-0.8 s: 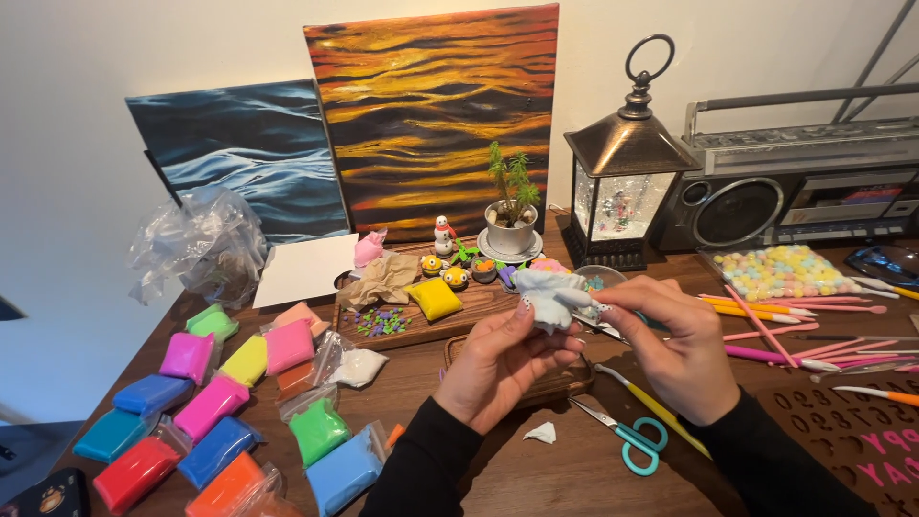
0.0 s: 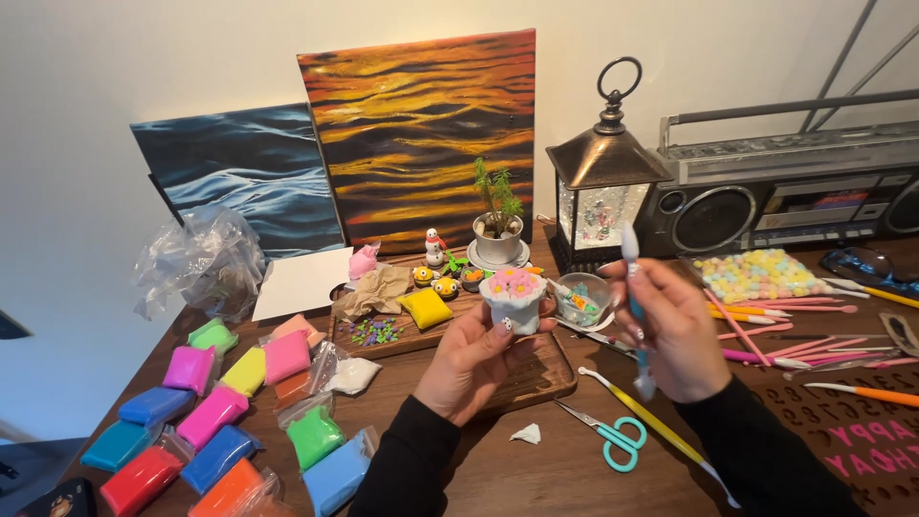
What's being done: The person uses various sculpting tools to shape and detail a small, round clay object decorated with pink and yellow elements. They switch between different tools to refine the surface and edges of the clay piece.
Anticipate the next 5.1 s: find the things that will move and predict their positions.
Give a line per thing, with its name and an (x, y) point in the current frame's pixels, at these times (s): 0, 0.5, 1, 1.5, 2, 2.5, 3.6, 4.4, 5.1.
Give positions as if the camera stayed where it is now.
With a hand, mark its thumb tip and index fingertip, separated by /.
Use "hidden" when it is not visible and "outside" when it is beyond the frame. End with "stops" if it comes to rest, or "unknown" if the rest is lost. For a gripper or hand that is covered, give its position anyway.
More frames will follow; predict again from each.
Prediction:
white clay bouquet with pink and yellow flowers: (513, 299) (527, 315) (545, 326) (525, 304) (532, 315) (535, 326) (543, 306) (528, 307) (526, 310)
teal sculpting tool with white tips: (636, 309) (601, 347) (600, 356) (623, 329) (618, 329) (607, 333) (612, 338) (592, 342) (614, 332)
left hand: (512, 329)/(526, 291) (506, 324)/(555, 325) (521, 345)/(569, 338) (545, 338)/(512, 294) (542, 343)/(519, 284) (549, 349)/(530, 294) (545, 319)/(542, 319) (550, 323)/(534, 315) (550, 339)/(534, 300)
right hand: (631, 279)/(606, 278) (570, 333)/(551, 310) (561, 341)/(556, 340) (583, 314)/(582, 274) (578, 327)/(572, 283) (573, 350)/(554, 285) (571, 323)/(569, 298) (565, 341)/(546, 324) (573, 324)/(567, 292)

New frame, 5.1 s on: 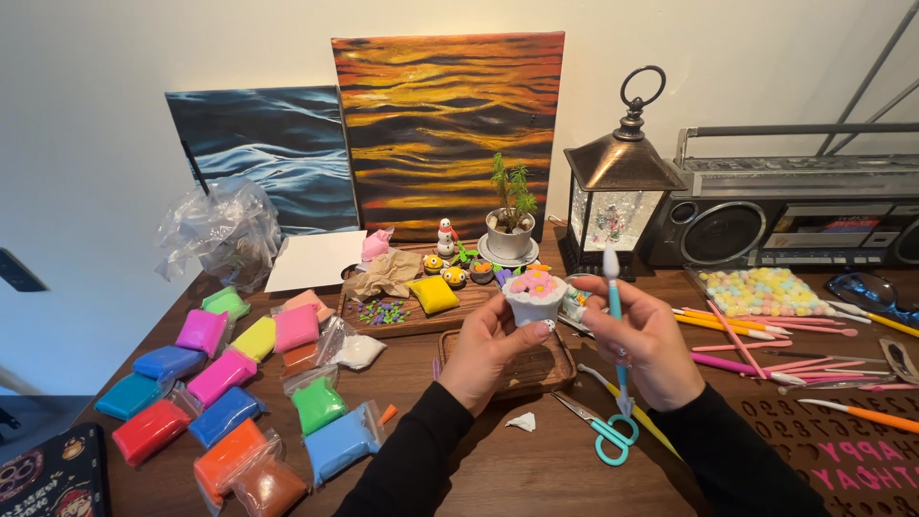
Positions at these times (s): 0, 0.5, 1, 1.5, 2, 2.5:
white clay bouquet with pink and yellow flowers: (534, 299) (563, 312) (540, 303) (535, 317) (528, 306) (533, 311)
left hand: (555, 327)/(542, 291) (569, 327)/(568, 327) (562, 329)/(530, 312) (578, 340)/(569, 320) (571, 341)/(542, 291) (577, 349)/(550, 296)
right hand: (578, 316)/(575, 286) (573, 324)/(560, 308) (609, 295)/(601, 270) (574, 331)/(572, 334) (574, 324)/(571, 324) (580, 324)/(570, 327)

